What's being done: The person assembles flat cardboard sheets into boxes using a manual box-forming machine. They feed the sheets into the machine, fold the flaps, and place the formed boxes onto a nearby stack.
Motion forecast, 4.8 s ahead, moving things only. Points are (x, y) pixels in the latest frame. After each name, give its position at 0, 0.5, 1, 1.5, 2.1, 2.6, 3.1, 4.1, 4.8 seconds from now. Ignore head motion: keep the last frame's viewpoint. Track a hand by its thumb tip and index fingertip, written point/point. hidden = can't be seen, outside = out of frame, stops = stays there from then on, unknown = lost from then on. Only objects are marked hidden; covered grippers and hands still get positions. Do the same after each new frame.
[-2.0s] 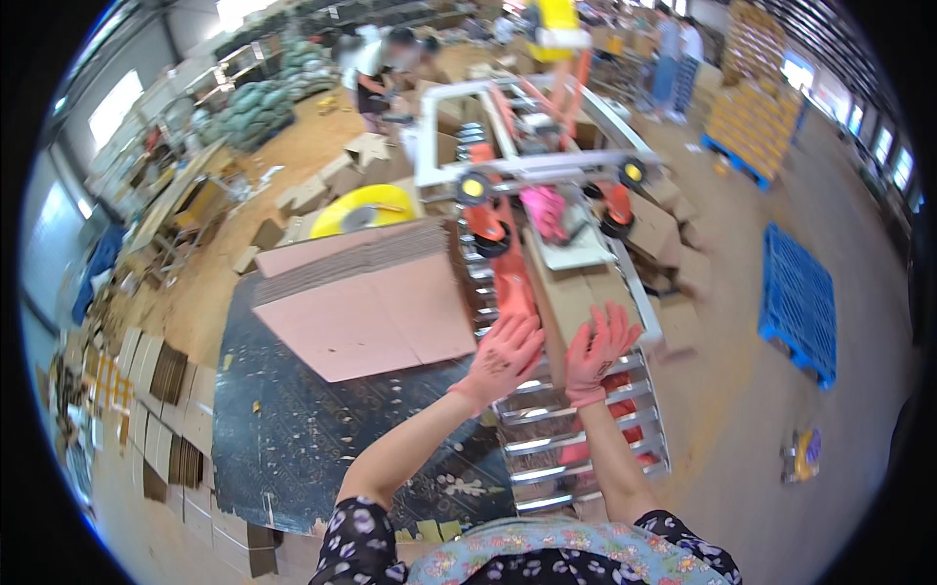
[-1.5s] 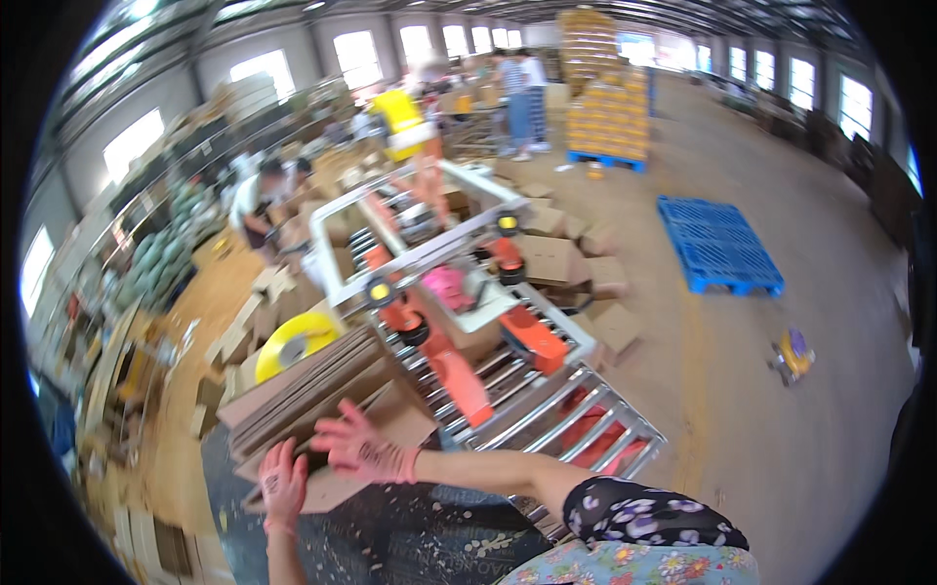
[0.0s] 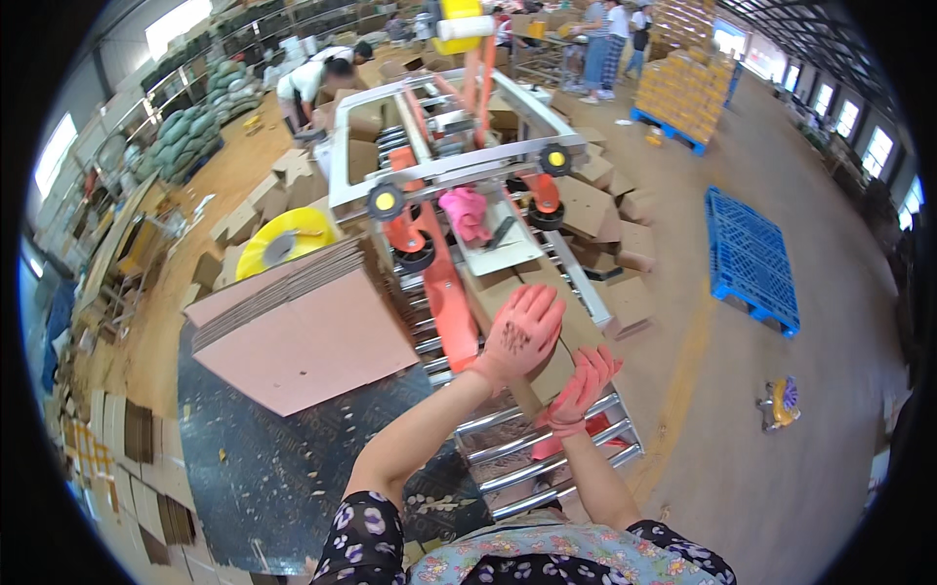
brown cardboard box: (534, 329) (494, 285) hidden hidden hidden hidden hidden hidden hidden
brown cardboard box: (310, 344) (293, 356) (403, 483) (416, 544) (582, 403) (502, 296) hidden hidden hidden
brown cardboard box: hidden hidden (301, 349) (301, 349) (301, 349) (276, 348) (311, 413) (501, 454) (508, 293)
brown cardboard box: hidden hidden hidden hidden hidden hidden (318, 343) (318, 343) (259, 354)
left hand: (548, 321)/(550, 300) (284, 361)/(269, 338) (310, 451)/(296, 461) (382, 540)/(377, 500) (556, 330)/(550, 310) (370, 364)/(358, 346) (242, 367)/(222, 350) (453, 420)/(452, 381) (385, 365)/(384, 353)
right hand: (573, 373)/(576, 357) (308, 345)/(294, 315) (460, 534)/(477, 521) (422, 487)/(412, 462) (634, 445)/(636, 431) (324, 330)/(316, 297) (366, 451)/(369, 435) (583, 483)/(580, 463) (338, 326)/(328, 290)

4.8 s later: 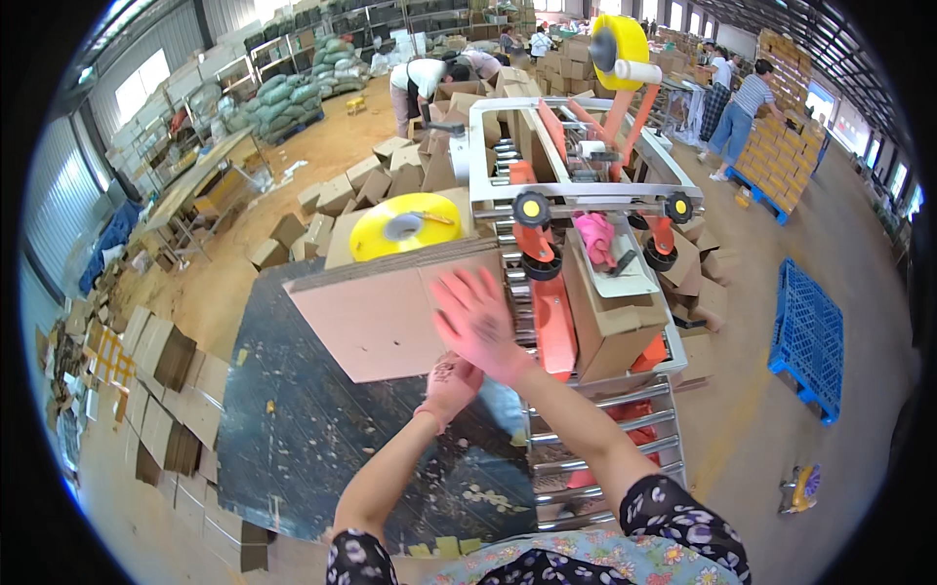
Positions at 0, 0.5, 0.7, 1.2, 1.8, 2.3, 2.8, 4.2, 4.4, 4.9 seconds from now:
brown cardboard box: (398, 322) (419, 387) (590, 481) (536, 512) (660, 397) (616, 315) hidden hidden hidden hidden
brown cardboard box: hidden (508, 320) (508, 320) (508, 320) (508, 320) (390, 303) (423, 380) (577, 448) (671, 424) (614, 321)
brown cardboard box: hidden hidden hidden hidden hidden hidden (444, 298) (444, 298) (444, 298) (397, 308)
left hand: (486, 363)/(486, 351) (334, 328)/(317, 308) (424, 445)/(399, 452) (438, 505)/(433, 457) (670, 333)/(669, 312) (444, 349)/(430, 324) (362, 320)/(337, 287) (507, 380)/(508, 372) (638, 353)/(634, 341) (487, 368)/(481, 341)
right hand: (456, 315)/(458, 279) (447, 428)/(447, 413) (550, 542)/(567, 517) (498, 459)/(499, 430) (681, 450)/(685, 432) (420, 303)/(420, 266) (476, 422)/(476, 416) (614, 487)/(622, 462) (692, 480)/(698, 459) (471, 335)/(472, 304)

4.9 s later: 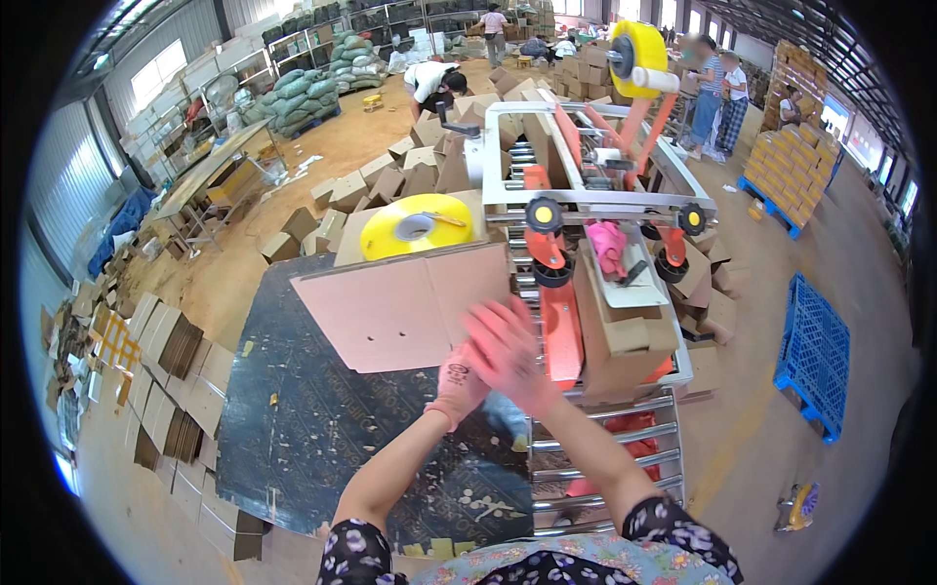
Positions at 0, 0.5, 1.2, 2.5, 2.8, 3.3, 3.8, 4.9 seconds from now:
brown cardboard box: (407, 310) (404, 338) (540, 540) (672, 413) (660, 340) (658, 331) hidden hidden
brown cardboard box: hidden (422, 323) (422, 323) (422, 323) (427, 316) (527, 445) (533, 440) (531, 504)
left hand: (494, 371)/(490, 344) (367, 308)/(357, 295) (435, 454)/(408, 471) (671, 350)/(672, 328) (407, 269)/(383, 231) (409, 430)/(402, 421) (398, 420)/(401, 394) (483, 446)/(483, 424)
right hand: (481, 339)/(483, 308) (422, 361)/(426, 352) (472, 550)/(487, 542) (680, 454)/(691, 437) (614, 408)/(625, 389) (460, 442)/(461, 404) (449, 487)/(456, 470) (589, 529)/(591, 506)

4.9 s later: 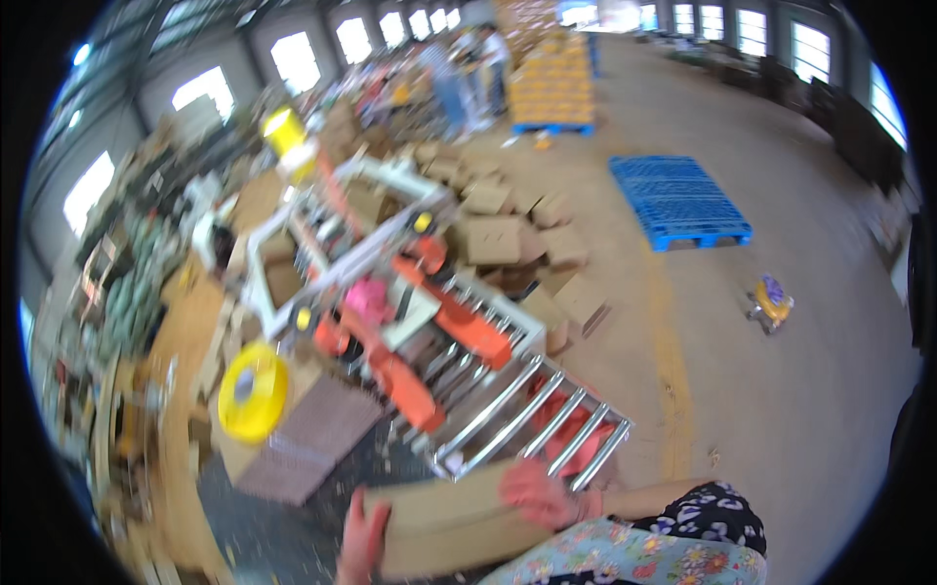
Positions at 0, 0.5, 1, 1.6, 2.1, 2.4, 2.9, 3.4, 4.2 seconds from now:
brown cardboard box: (461, 524) (473, 352) (437, 333) hidden hidden hidden hidden hidden hidden
left hand: (387, 505)/(381, 489) (490, 370)/(482, 347) (431, 522)/(413, 509) (436, 393)/(415, 384) (432, 390)/(417, 383) (432, 403)/(417, 399) (437, 411)/(425, 409) (443, 395)/(433, 394) (536, 512)/(512, 505)
right hand: (524, 513)/(505, 497) (501, 383)/(502, 361) (476, 479)/(487, 437) (554, 356)/(550, 354) (526, 295)/(524, 287) (488, 291)/(492, 285) (475, 288)/(478, 284) (475, 287)/(478, 276) (568, 509)/(531, 479)

